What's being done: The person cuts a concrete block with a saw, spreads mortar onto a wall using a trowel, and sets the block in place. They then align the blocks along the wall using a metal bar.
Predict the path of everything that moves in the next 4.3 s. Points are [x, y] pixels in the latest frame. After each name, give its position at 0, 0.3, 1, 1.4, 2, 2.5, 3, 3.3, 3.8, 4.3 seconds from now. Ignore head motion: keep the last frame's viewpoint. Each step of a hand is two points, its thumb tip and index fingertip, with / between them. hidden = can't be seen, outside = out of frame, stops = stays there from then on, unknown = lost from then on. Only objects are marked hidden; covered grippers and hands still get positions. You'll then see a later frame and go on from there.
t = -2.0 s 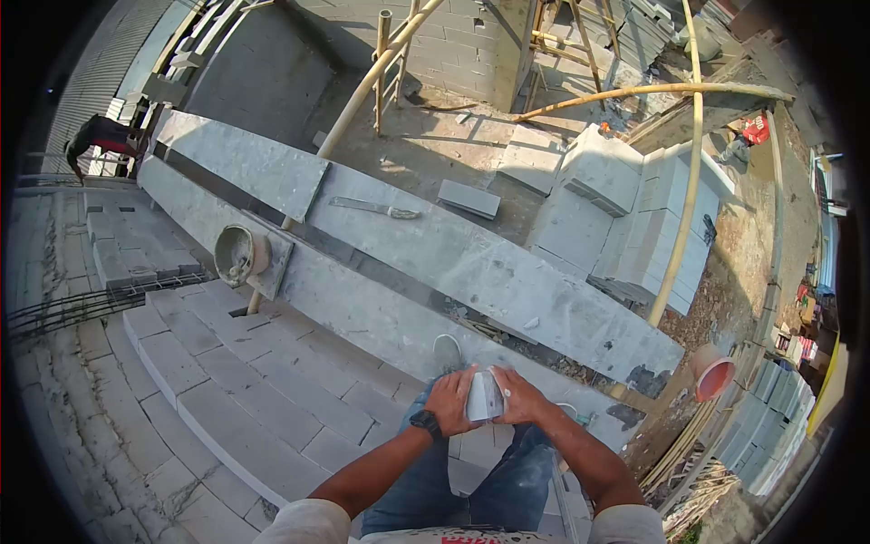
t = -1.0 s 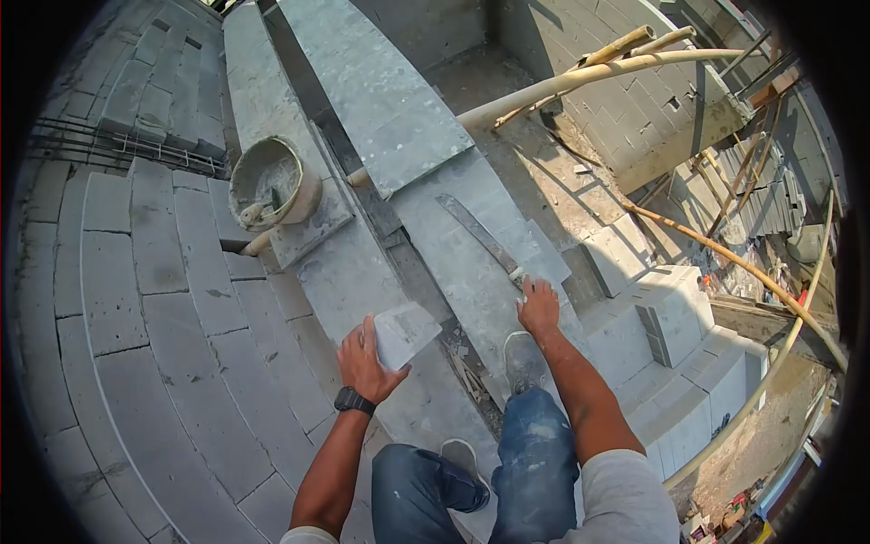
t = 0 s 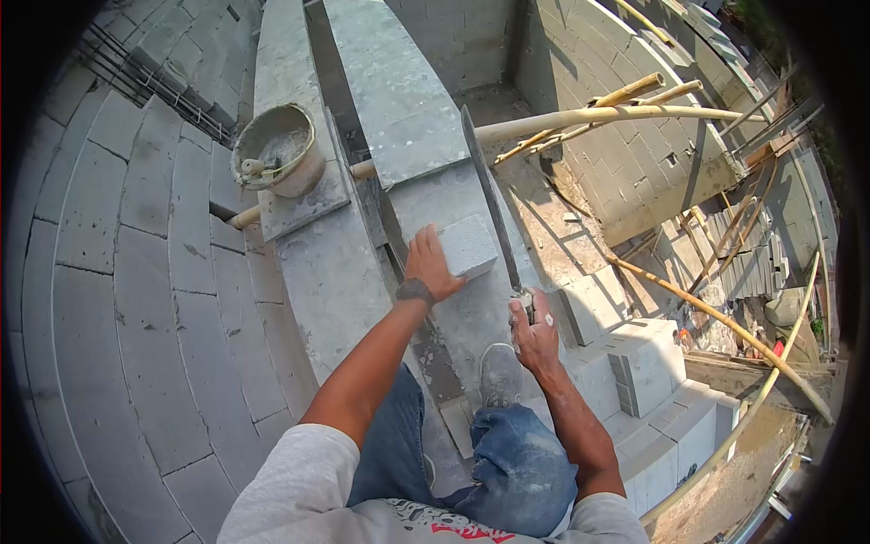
long dark machete: [495, 218] [607, 172] [684, 173] [485, 243] [486, 246] [500, 222] [539, 159] [525, 197] [686, 145] [556, 179]
right hand: [513, 303]/[522, 292] [521, 327]/[535, 293] [535, 327]/[543, 280] [494, 315]/[509, 307] [492, 319]/[506, 310] [504, 314]/[522, 300] [527, 302]/[544, 281] [519, 313]/[535, 297] [565, 265]/[582, 251] [526, 286]/[538, 276]

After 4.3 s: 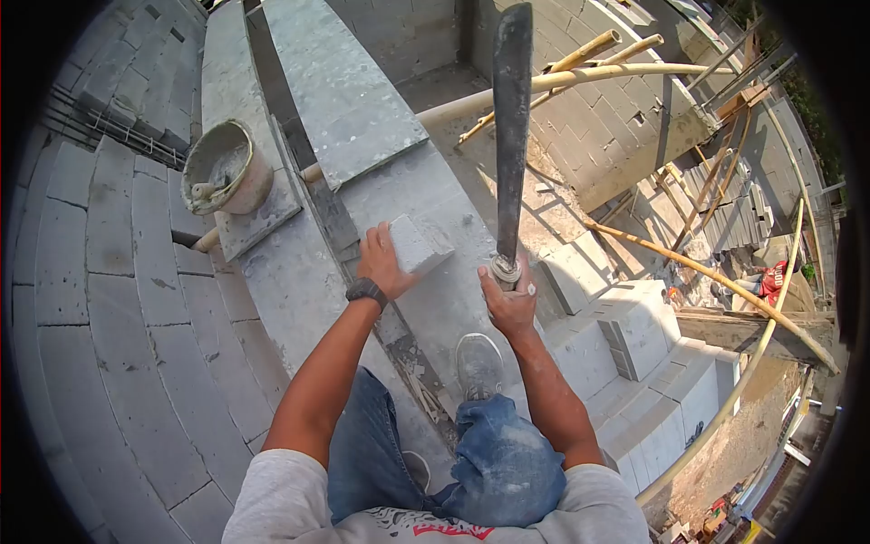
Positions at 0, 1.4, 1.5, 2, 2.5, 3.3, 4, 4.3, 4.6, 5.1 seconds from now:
small grey concrete block: [417, 245] [414, 247] [415, 246] [416, 246] [414, 247] [414, 248] [410, 246] [410, 249] [395, 261] [395, 248]
long dark machete: [511, 152] [451, 222] [502, 190] [492, 202] [457, 247] [472, 255] [464, 257] [501, 244] [518, 255] [442, 248]
left hand: [416, 272]/[385, 221] [416, 275]/[386, 225] [415, 274]/[385, 225] [416, 275]/[389, 226] [415, 273]/[387, 225] [416, 272]/[386, 224] [414, 273]/[384, 225] [413, 275]/[380, 229] [398, 292]/[360, 252] [405, 274]/[369, 234]
right hand: [480, 275]/[493, 262] [483, 311]/[488, 303] [491, 300]/[496, 295] [499, 308]/[501, 302] [482, 324]/[485, 314] [511, 308]/[516, 301] [511, 305]/[513, 295] [531, 316]/[532, 309] [527, 325]/[534, 319] [474, 304]/[493, 279]

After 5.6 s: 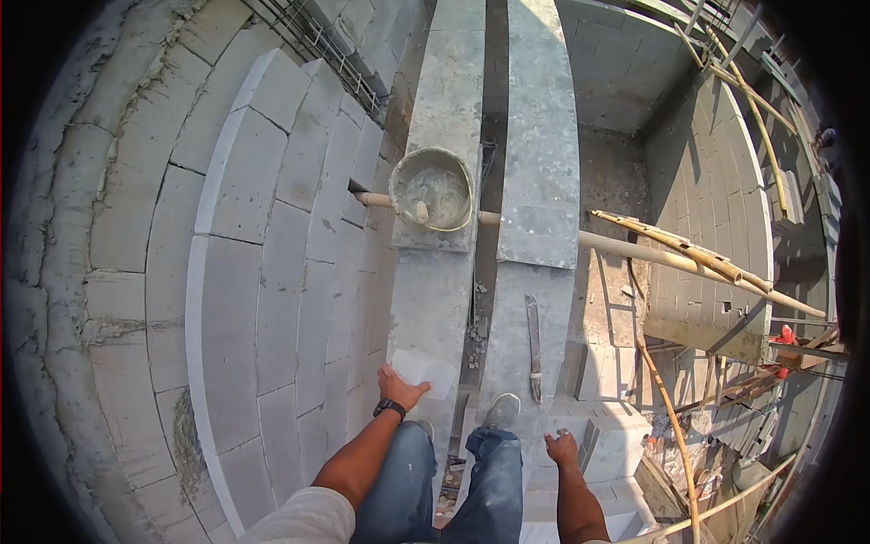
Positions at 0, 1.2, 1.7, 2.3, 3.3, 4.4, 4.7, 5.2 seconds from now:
small grey concrete block: [423, 373] [362, 212] [367, 204] [358, 195] [326, 227] [367, 163] [361, 156] [363, 177]
wooden-handled trowel: [423, 208] [427, 186] [431, 185] [355, 69] [317, 63] [300, 53] [394, 102] [431, 189]
left hand: [428, 384]/[388, 361] [372, 221]/[344, 212] [375, 218]/[345, 204] [371, 197]/[325, 212] [337, 227]/[295, 244] [377, 161]/[338, 181] [372, 157]/[335, 170] [371, 186]/[339, 184]
right hand: [545, 431]/[558, 430] [430, 193]/[441, 202] [443, 199]/[446, 195] [380, 71]/[379, 72] [317, 76]/[327, 76] [329, 53]/[324, 48] [406, 109]/[409, 104] [434, 203]/[436, 202]

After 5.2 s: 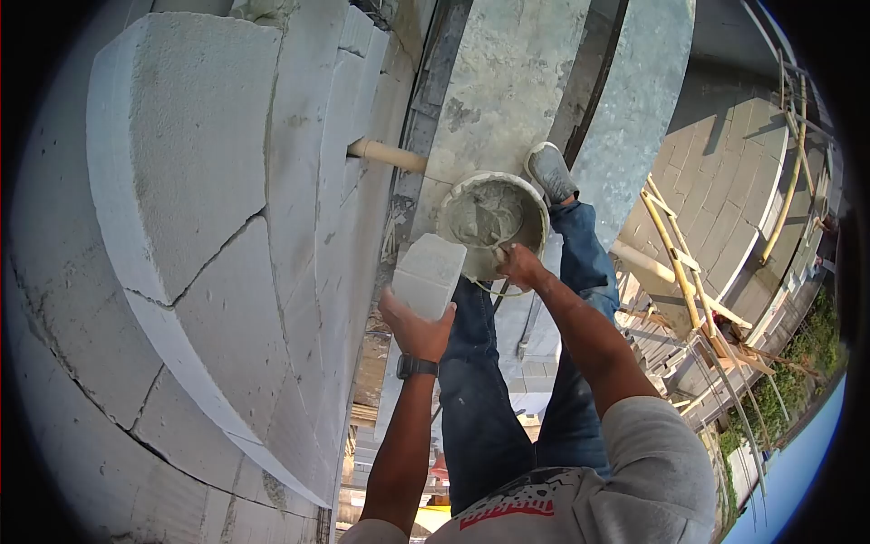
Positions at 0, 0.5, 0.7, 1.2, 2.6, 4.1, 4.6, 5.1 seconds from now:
small grey concrete block: [427, 277] [427, 283] [439, 280] [470, 268] hidden hidden hidden hidden
wooden-handled trowel: [493, 234] [511, 210] [445, 74] [352, 23] outside outside outside outside
left hand: [448, 308]/[390, 288] [449, 308]/[387, 289] [461, 305]/[395, 288] [500, 311]/[405, 291] unknown
right hand: [501, 271]/[499, 257] [579, 266]/[565, 236] [536, 174]/[524, 122] [498, 134]/[469, 50] [440, 67]/[443, 32] outside outside outside

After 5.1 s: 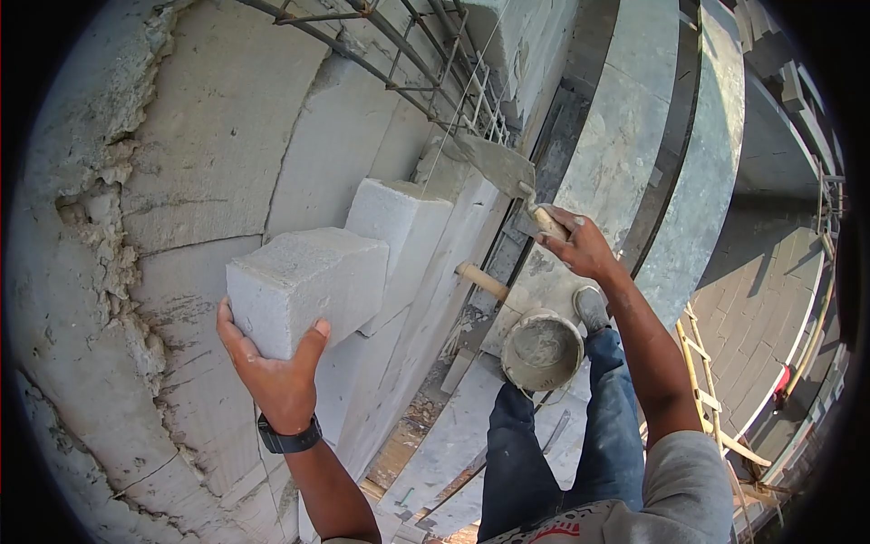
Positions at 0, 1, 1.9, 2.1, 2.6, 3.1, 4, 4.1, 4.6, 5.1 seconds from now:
small grey concrete block: [306, 288] [334, 166] [435, 152] [434, 157] [435, 161] [435, 161] [429, 160] [429, 159] [426, 158] [421, 157]
wooden-handled trowel: [506, 174] [552, 361] [571, 355] [573, 350] [564, 353] [559, 360] [556, 357] stops
left hand: [316, 326]/[232, 295] [341, 216]/[226, 176] [449, 155]/[363, 133] [447, 161]/[366, 137] [425, 154]/[369, 133] [422, 153]/[381, 118] stops
right hand: [541, 239]/[543, 210] [550, 392]/[552, 386] [571, 384]/[571, 377] [571, 383]/[573, 376] [565, 387]/[571, 378] [561, 393]/[565, 385] [555, 393]/[561, 384] [555, 392]/[560, 382] [555, 392]/[558, 379] [552, 390]/[553, 382]

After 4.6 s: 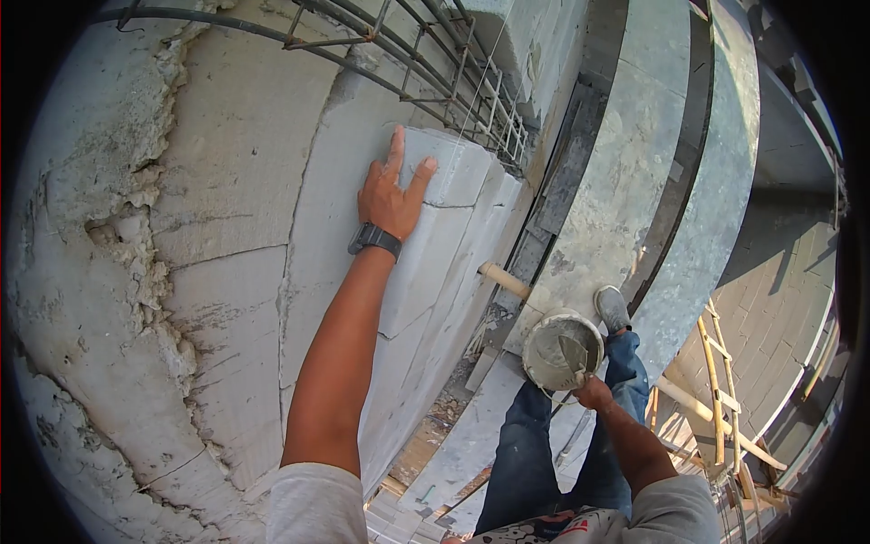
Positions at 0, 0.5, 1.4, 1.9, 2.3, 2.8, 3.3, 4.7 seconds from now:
small grey concrete block: [442, 167] [437, 166] [418, 163] stops
wooden-handled trowel: [575, 359] [573, 354] [553, 362] [553, 365] [528, 387] stops
right hand: [574, 392]/[577, 379] [571, 390]/[572, 381] [556, 394]/[557, 388] [547, 391]/[560, 385] [494, 293]/[507, 279] [427, 179]/[452, 189] [430, 178]/[458, 190] [444, 174]/[455, 183]

